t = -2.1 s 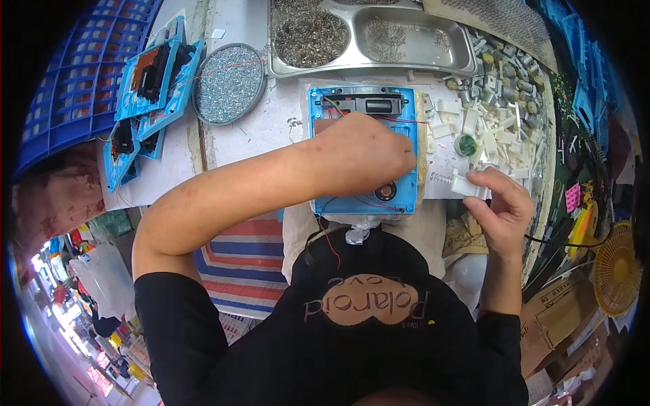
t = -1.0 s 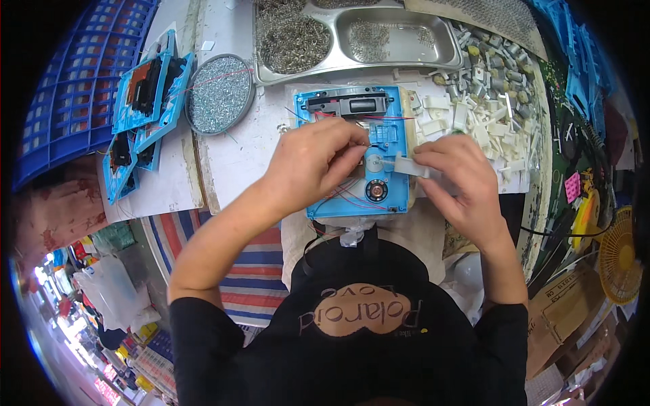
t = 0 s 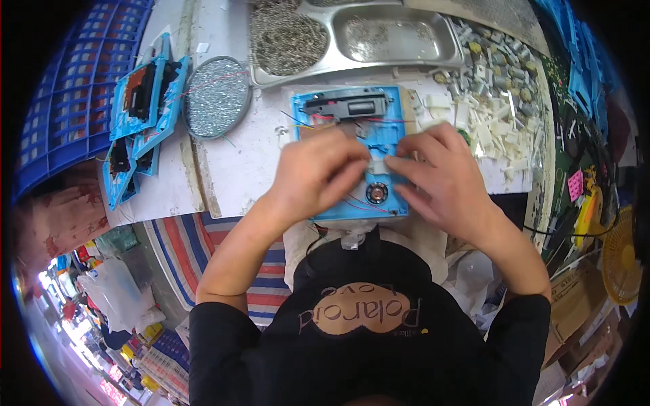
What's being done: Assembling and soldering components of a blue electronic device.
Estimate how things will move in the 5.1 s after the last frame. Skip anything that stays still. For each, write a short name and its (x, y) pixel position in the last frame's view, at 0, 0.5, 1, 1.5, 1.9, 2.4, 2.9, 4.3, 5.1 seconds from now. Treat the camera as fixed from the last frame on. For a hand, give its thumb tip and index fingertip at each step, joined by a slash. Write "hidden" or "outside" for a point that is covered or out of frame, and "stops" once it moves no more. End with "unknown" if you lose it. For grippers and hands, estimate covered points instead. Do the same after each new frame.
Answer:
left hand: (359, 166)/(361, 156) (307, 163)/(297, 148) (318, 146)/(316, 130) (280, 150)/(262, 134) (331, 150)/(333, 134) (336, 174)/(342, 162) (250, 158)/(228, 138) outside outside
right hand: (408, 183)/(396, 161) (428, 154)/(427, 135) (397, 144)/(396, 131) (423, 147)/(425, 125) (401, 140)/(399, 121) (335, 160)/(320, 136) (576, 128)/(573, 116) (478, 168)/(478, 158) (488, 129)/(489, 119)

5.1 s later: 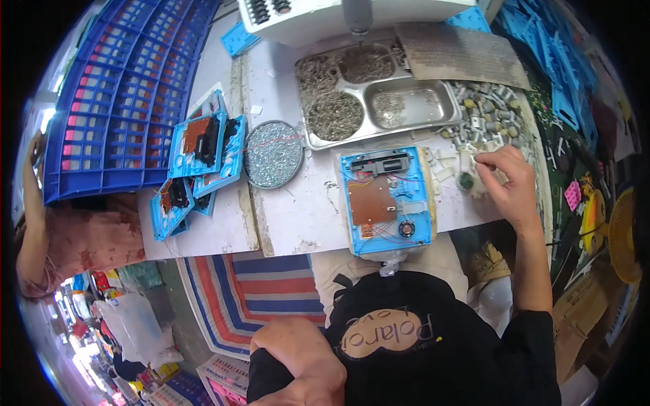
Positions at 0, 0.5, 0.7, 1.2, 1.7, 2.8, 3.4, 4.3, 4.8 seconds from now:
left hand: outside (308, 286)/(262, 272) (293, 197)/(240, 166) (344, 207)/(321, 172) (342, 212)/(340, 198) (321, 226)/(320, 221) (327, 221)/(329, 216) (313, 229)/(305, 249) (355, 218)/(348, 213)
right hand: (482, 168)/(482, 159) (492, 161)/(491, 151) (497, 159)/(496, 148) (483, 159)/(482, 149) (483, 163)/(480, 152) (459, 160)/(462, 149) (466, 161)/(466, 153) (428, 147)/(431, 135) (436, 220)/(425, 215)

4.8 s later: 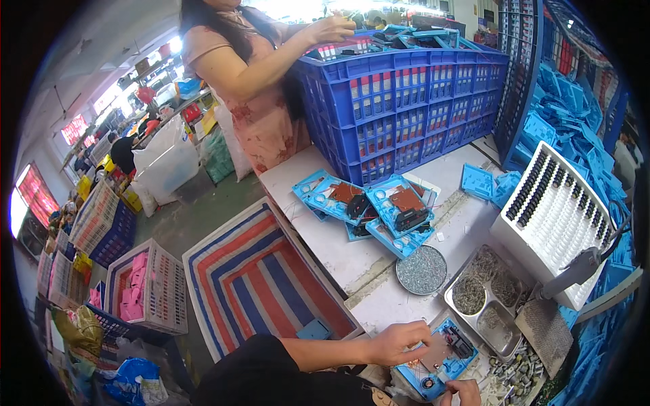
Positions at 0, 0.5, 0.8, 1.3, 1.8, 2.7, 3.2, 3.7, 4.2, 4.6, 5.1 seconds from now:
small silver motor with white arm: hidden hidden hidden hidden hidden hidden (475, 392) outside outside outside (474, 395)
left hand: (424, 352)/(425, 346) (407, 355)/(416, 348) (409, 355)/(418, 349) (409, 311)/(414, 309) outside (440, 388)/outside (473, 393)/(466, 386) (531, 336)/(528, 329) (530, 327)/(529, 323) (534, 327)/(532, 325) (467, 373)/(478, 372)
right hand: (448, 394)/(449, 386) (467, 397)/(469, 389) (475, 404)/(480, 398) outside/(524, 405) (566, 363)/(570, 359) (496, 385)/(507, 378) (467, 399)/(479, 389) outside outside outside (474, 403)/(480, 387)

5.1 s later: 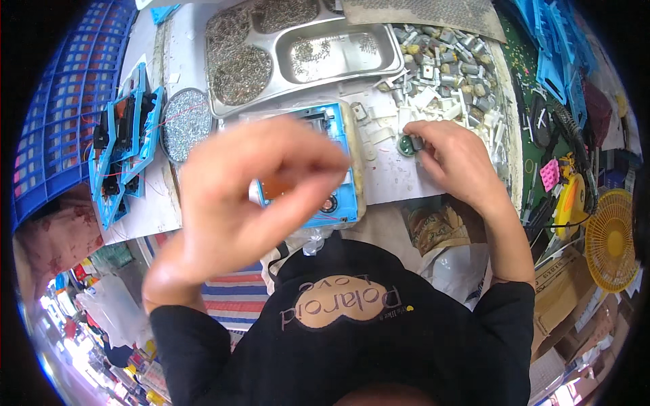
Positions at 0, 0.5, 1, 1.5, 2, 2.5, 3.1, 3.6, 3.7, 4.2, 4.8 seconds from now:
small silver motor with white arm: (415, 143) (349, 188) (337, 194) (330, 209) (333, 207) (363, 183) (332, 153) stops
thin red wire: (321, 149) (321, 149) (321, 149) (321, 149) (321, 149) (321, 149) (272, 146) (269, 148) (268, 147) (266, 147) hidden
thin yellow wire: (269, 153) (269, 153) (269, 153) (269, 153) (269, 153) (268, 155) (266, 157) (273, 156) (274, 158) (276, 157) (278, 144)
thin purple wire: hidden hidden hidden hidden hidden hidden (290, 153) (291, 158) (292, 159) (289, 167) (287, 147)
left hand: (313, 183)/(326, 164) (330, 214)/(324, 195) (330, 215)/(319, 195) (319, 211)/(314, 206) (321, 216)/(314, 208) (315, 173)/(310, 152) (288, 168)/(282, 155) (287, 172)/(277, 165) (288, 176)/(278, 169) (289, 183)/(279, 177) (283, 165)/(265, 140)
right hand: (430, 151)/(411, 128) (358, 208)/(347, 163) (345, 214)/(335, 173) (348, 216)/(326, 201) (350, 222)/(329, 211) (382, 191)/(366, 179) (345, 160)/(342, 141) (354, 160)/(347, 137) (352, 162)/(350, 138) (302, 154)/(284, 145) (309, 145)/(303, 135)

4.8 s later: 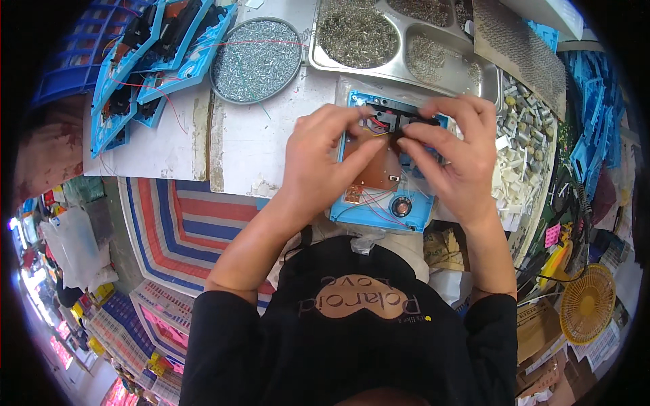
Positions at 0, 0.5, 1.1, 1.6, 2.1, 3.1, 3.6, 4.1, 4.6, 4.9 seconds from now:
black soldering iron: hidden hidden (580, 213) (533, 226) (465, 155) (480, 225) (476, 221) (476, 224) (484, 225) (485, 226)
thin yellow wire: (380, 127) hidden hidden hidden (433, 167) (434, 155) stops
left hand: (370, 150)/(365, 117) (408, 174)/(418, 166) (417, 170)/(419, 163) (412, 170)/(411, 161) (413, 168)/(413, 161) (415, 165)/(422, 155) stops
right hand: (415, 144)/(420, 134) (437, 141)/(435, 96) (588, 231)/(587, 222) (517, 226)/(537, 205) (436, 176)/(469, 141) (462, 223)/(483, 212) (459, 220)/(477, 210) (458, 222)/(478, 212) (468, 223)/(488, 215) (470, 225)/(490, 217)

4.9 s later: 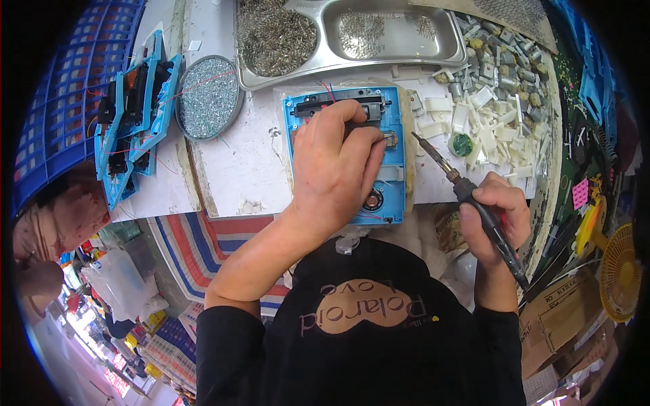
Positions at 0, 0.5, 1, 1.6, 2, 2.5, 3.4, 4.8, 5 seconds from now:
black soldering iron: (475, 203) (474, 204) (462, 210) (470, 210) (477, 209) (492, 200) (388, 75) (393, 95) (429, 115)
thin red wire: (330, 92) (330, 92) (330, 92) (330, 92) (330, 92) (315, 123) (345, 115) (351, 127) (347, 140)
thin purple wire: hidden hidden (394, 147) (391, 146) (390, 146) (361, 145) hidden hidden hidden
left hand: (377, 148)/(376, 136) (376, 153)/(376, 141) (379, 157)/(380, 145) (374, 155)/(379, 144) (375, 153)/(379, 146) (310, 154)/(309, 133) (354, 121)/(345, 111) (353, 137)/(349, 132) (351, 147)/(345, 143)
right hand: (458, 205)/(478, 190) (461, 209)/(477, 194) (442, 213)/(460, 199) (453, 213)/(471, 199) (460, 212)/(479, 197) (476, 202)/(495, 188) (365, 120)/(374, 53) (372, 128)/(375, 85) (394, 146)/(418, 100)

